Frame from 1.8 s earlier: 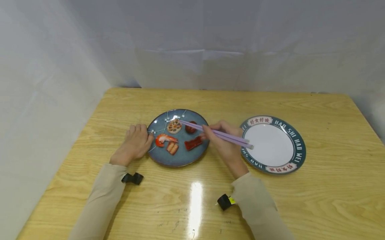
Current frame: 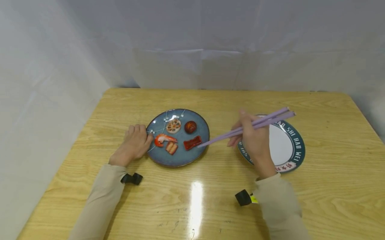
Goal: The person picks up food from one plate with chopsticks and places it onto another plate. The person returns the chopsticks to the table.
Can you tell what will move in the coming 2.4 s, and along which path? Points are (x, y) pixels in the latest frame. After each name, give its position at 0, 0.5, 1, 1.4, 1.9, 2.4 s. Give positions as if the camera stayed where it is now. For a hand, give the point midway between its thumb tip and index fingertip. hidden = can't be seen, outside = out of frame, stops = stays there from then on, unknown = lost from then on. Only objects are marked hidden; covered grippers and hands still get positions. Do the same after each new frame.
pair of purple chopsticks: (244, 130) (269, 131) (279, 147) (284, 148) (301, 149) (314, 155)
right hand: (230, 120) (250, 124) (263, 136) (269, 139) (285, 141) (292, 139)

